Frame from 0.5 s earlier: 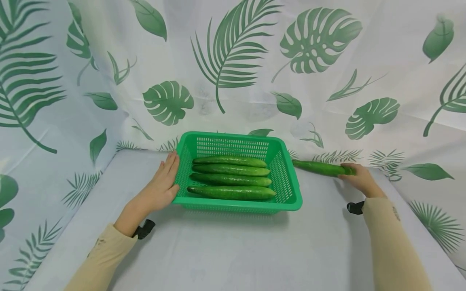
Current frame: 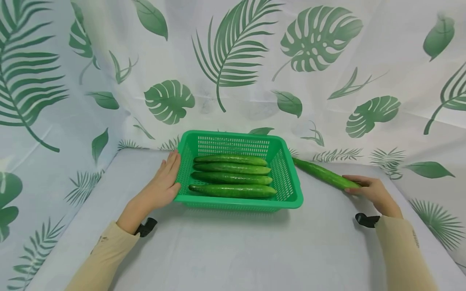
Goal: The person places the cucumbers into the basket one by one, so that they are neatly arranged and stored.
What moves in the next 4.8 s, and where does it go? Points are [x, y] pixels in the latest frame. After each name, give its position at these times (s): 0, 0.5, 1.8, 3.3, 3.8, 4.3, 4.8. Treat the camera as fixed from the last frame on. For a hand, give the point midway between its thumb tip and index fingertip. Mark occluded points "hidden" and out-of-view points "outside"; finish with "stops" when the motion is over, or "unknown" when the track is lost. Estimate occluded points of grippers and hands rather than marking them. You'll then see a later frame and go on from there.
long green cucumber: [326, 175] [329, 180] [334, 176] [316, 138] [263, 145] [237, 177] [241, 191]
right hand: [350, 182] [352, 187] [359, 183] [350, 147] [301, 153] [271, 178] [267, 188]

